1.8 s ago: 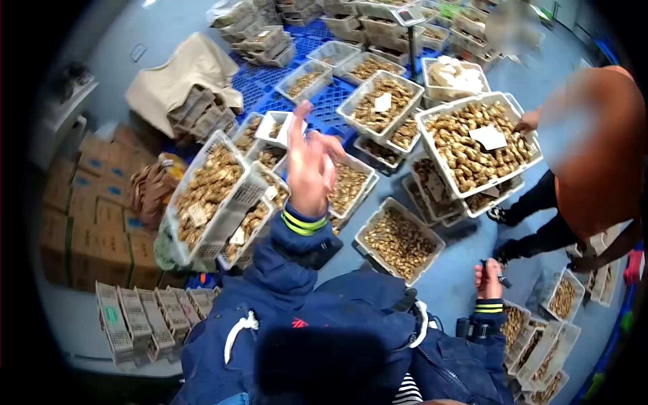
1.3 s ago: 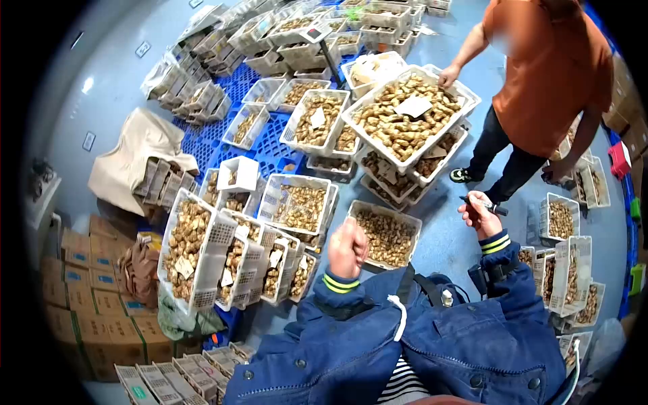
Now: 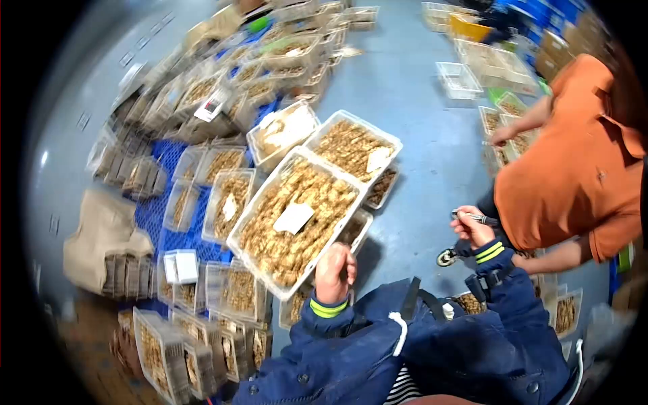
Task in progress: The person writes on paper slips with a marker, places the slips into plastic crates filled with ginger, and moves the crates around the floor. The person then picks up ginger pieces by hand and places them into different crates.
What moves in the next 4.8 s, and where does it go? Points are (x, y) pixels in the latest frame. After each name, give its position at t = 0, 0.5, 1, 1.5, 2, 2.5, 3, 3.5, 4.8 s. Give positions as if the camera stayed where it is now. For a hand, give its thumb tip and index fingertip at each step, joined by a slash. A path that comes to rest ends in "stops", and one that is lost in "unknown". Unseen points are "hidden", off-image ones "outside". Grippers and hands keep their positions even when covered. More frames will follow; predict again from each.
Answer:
black marker pen: (479, 219) (485, 152) (493, 101) (408, 40) (316, 64) (293, 104) (277, 135) (273, 96) (279, 43)
stack of blank paper slips: (283, 132) (283, 132) (283, 132) (283, 132) (283, 132) (283, 132) (285, 142) (273, 110) (279, 48)
left hand: (339, 247)/(346, 258) (425, 129)/(425, 141) (433, 56)/(438, 67) (368, 34)/(372, 37) (331, 55)/(337, 54) (323, 81)/(325, 80) (310, 83)/(311, 81) (305, 78)/(305, 76) (283, 54)/(272, 65)
right hand: (462, 210)/(458, 209) (472, 144)/(469, 145) (481, 92)/(479, 94) (399, 42)/(398, 44) (313, 70)/(311, 73) (283, 122)/(281, 122) (278, 139)/(278, 141) (278, 103)/(275, 105) (280, 43)/(281, 40)

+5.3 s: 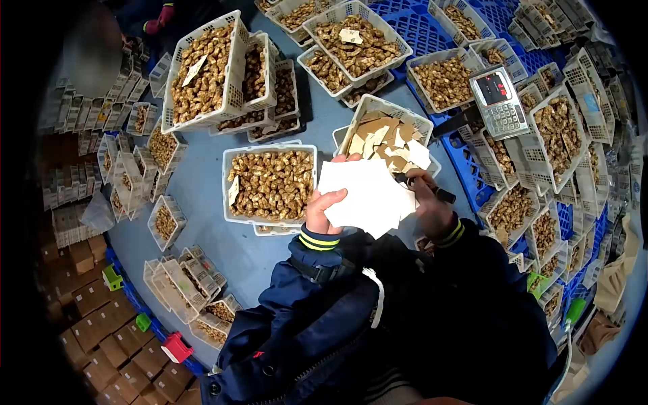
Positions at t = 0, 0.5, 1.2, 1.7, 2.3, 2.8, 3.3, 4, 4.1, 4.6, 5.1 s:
black marker pen: (429, 188) (458, 177) (367, 195) (288, 263) (226, 329) (232, 319) (241, 322) (242, 320) (243, 320) (243, 321) (249, 320)
stack of blank paper slips: (364, 196) (380, 175) (324, 224) (260, 287) (225, 322) (235, 315) (233, 323) stops
paper slip marked B: hidden hidden hidden (254, 275) (217, 321) (227, 314) stops
left hand: (342, 190)/(345, 154) (335, 173)/(334, 148) (316, 222)/(304, 182) (223, 277)/(227, 265) (189, 318)/(196, 306) (194, 307)/(205, 296) (196, 309)/(210, 297) stops
right hand: (409, 192)/(408, 182) (435, 171)/(444, 163) (347, 200)/(348, 182) (267, 265)/(266, 256) (209, 326)/(209, 318) (213, 318)/(213, 309) (224, 319)/(226, 310) (224, 315)/(226, 306) (225, 317)/(227, 307) (226, 317)/(228, 310) (231, 315)/(233, 309)

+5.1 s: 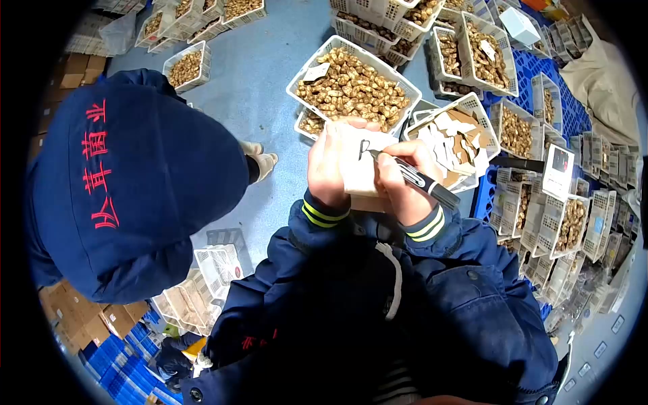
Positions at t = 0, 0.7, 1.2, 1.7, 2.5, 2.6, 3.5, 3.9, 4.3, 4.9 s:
black marker pen: (415, 178) (421, 196) (410, 201) (413, 186) (401, 173) (415, 173) (454, 74) (458, 63) (458, 44) (386, 92)
stack of blank paper slips: (362, 172) (360, 163) (357, 163) (359, 165) (347, 160) (348, 153) (384, 111) (393, 90) (415, 41) (332, 93)
paper slip marked B: (362, 159) (359, 149) (357, 150) (361, 151) (341, 150) (344, 143) (449, 67) (447, 54) stops
paper slip marked B: hidden hidden hidden hidden hidden hidden hidden hidden (411, 35) (332, 78)
left hand: (326, 120)/(362, 120) (316, 115)/(345, 111) (317, 116)/(344, 113) (319, 117)/(347, 113) (299, 112)/(327, 105) (296, 106)/(323, 100) (351, 82)/(359, 89) (361, 64)/(366, 70) (376, 9)/(391, 16) (296, 49)/(337, 48)
right hand: (381, 159)/(386, 154) (387, 181)/(392, 176) (379, 185)/(385, 177) (377, 175)/(382, 167) (384, 177)/(391, 158) (398, 170)/(408, 155) (455, 66)/(458, 68) (454, 52)/(454, 54) (439, 31)/(431, 30) (341, 77)/(349, 73)

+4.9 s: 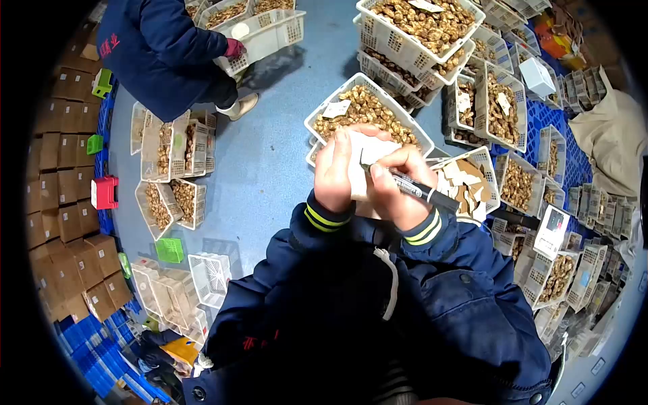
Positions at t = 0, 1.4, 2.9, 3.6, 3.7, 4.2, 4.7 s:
black marker pen: (413, 188) (401, 205) (462, 166) (500, 148) (484, 143) hidden hidden
stack of blank paper slips: (364, 178) (355, 168) (406, 145) (456, 144) (451, 147) (426, 149) (417, 152)
paper slip marked B: (367, 162) (357, 156) (423, 137) (473, 123) (468, 128) (463, 137) (455, 147)
left hand: (338, 126)/(375, 128) (320, 118)/(352, 118) (389, 91)/(395, 95) (452, 114)/(447, 108) (445, 116)/(440, 110) (412, 123)/(403, 122) (403, 131)/(396, 130)
right hand: (376, 166)/(383, 160) (373, 183)/(381, 181) (449, 156)/(457, 149) (491, 136)/(494, 135) (480, 138)/(483, 136) (465, 138)/(471, 143) (463, 148)/(464, 148)

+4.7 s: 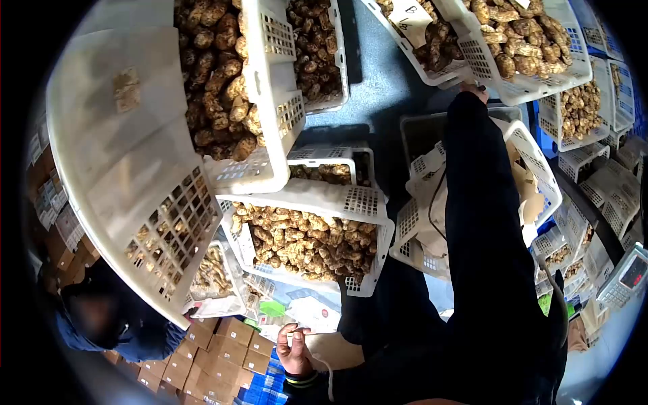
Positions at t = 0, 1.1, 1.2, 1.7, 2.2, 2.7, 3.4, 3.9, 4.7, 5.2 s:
black marker pen: hidden hidden (362, 399) outside outside outside outside outside (261, 402) (221, 375)
stack of blank paper slips: (332, 350) (292, 402) outside outside outside outside outside outside (267, 388) (232, 367)
left hand: (298, 332)/(294, 324) (251, 389)/(261, 387) (247, 394)/(254, 393) outside outside outside outside (257, 395)/(267, 393) (247, 373)/(255, 374) (218, 350)/(226, 353)
right hand: (470, 75)/(471, 73) (397, 269)/(397, 265) (328, 385)/(328, 376) outside outside outside outside outside (257, 397)/(257, 394) (218, 372)/(223, 369)

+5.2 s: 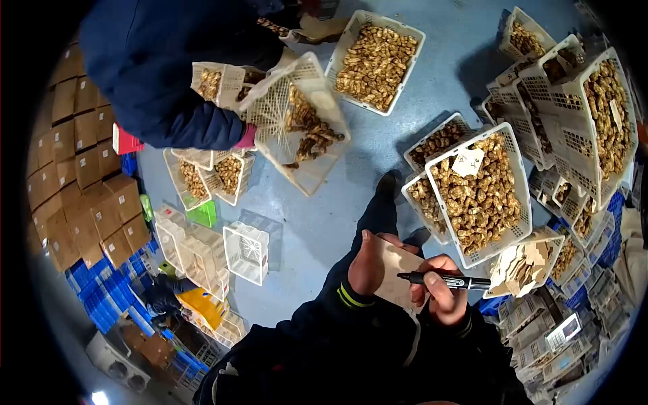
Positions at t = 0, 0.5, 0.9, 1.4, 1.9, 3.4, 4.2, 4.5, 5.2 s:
black marker pen: (446, 280) (428, 266) (409, 275) (373, 348) (281, 344) (170, 304) (142, 198) (146, 182) (145, 182)
stack of blank paper slips: (398, 274) (381, 262) (366, 269) (346, 333) (281, 332) (186, 301) (144, 226) (143, 213) (144, 204)
left hand: (364, 227)/(401, 242) (345, 214)/(382, 228) (331, 226)/(367, 236) (305, 301)/(340, 303) (253, 306)/(275, 311) (168, 278)/(174, 281) (140, 202)/(148, 207) (141, 191)/(148, 195) (144, 185)/(148, 187)
right hand: (430, 273)/(423, 270) (409, 255)/(403, 254) (388, 264)/(385, 263) (353, 341)/(352, 336) (270, 337)/(273, 335) (165, 301)/(168, 299) (145, 196)/(136, 181) (143, 180)/(140, 167) (173, 120)/(181, 104)

